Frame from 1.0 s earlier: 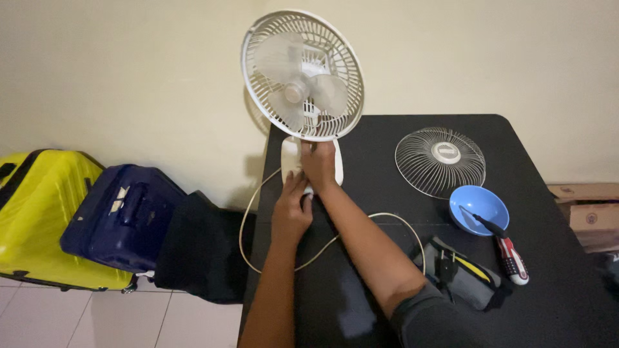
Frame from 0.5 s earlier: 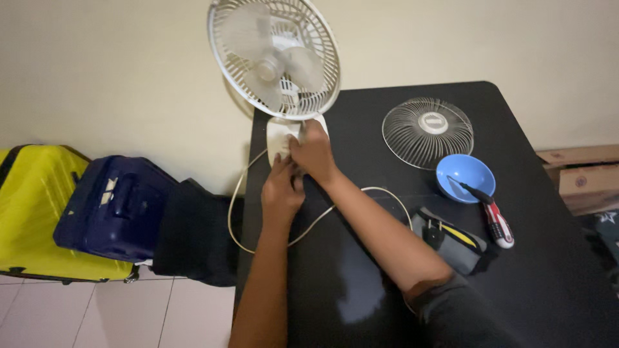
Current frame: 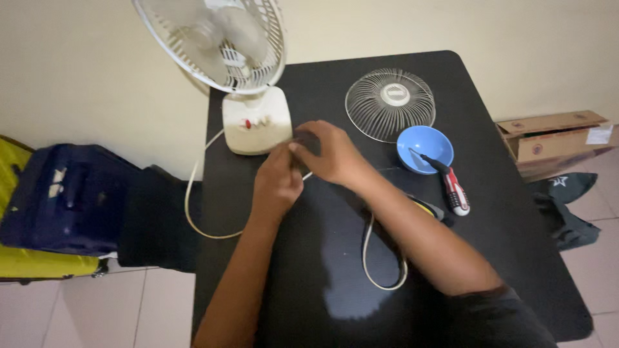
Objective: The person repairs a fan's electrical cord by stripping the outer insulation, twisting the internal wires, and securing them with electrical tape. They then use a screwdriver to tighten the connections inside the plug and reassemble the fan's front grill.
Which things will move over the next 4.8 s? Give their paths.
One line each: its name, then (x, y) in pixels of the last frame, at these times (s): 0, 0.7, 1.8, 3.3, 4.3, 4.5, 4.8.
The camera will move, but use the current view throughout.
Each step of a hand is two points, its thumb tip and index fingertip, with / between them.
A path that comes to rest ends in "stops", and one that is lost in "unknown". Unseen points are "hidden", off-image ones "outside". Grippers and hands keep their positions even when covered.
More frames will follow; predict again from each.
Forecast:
round wire fan grill: (390, 104) (390, 104) (375, 121) (353, 113) (353, 117) (357, 120) (356, 132)
gray cloth with black and yellow trim: (426, 209) (426, 209) (426, 209) (398, 194) (407, 201) (407, 201) (401, 190)
white power cord with plug: (306, 177) (301, 186) (301, 186) (301, 186) (243, 172) (256, 168) (256, 168)
left hand: (293, 162)/(298, 142) (380, 154)/(390, 128) (381, 159)/(368, 128) (333, 117)/(312, 110) (300, 147)/(284, 134) (292, 146)/(288, 136) (283, 144)/(292, 143)
right hand: (296, 147)/(303, 129) (445, 141)/(448, 133) (432, 174)/(439, 163) (389, 221)/(393, 198) (295, 174)/(300, 163) (326, 182)/(330, 166) (382, 205)/(387, 171)

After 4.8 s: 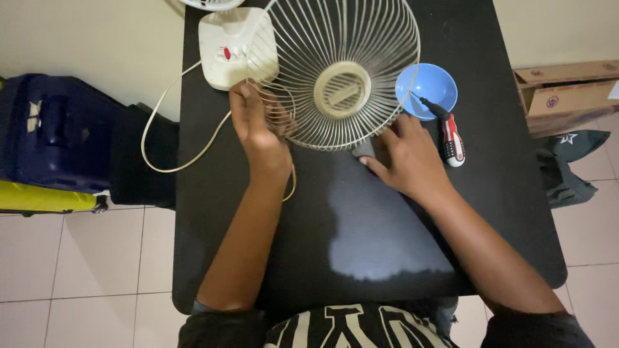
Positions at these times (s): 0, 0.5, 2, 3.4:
round wire fan grill: (337, 75) (311, 75) (324, 132) (318, 122)
gray cloth with black and yellow trim: (377, 148) (402, 150) (297, 63) (298, 74)
left hand: (247, 88)/(259, 88) (258, 94)/(263, 82) (274, 106)/(275, 92) (293, 125)/(270, 94)
right hand: (366, 163)/(374, 124) (394, 157)/(414, 138) (314, 91)/(312, 62) (321, 112)/(311, 88)

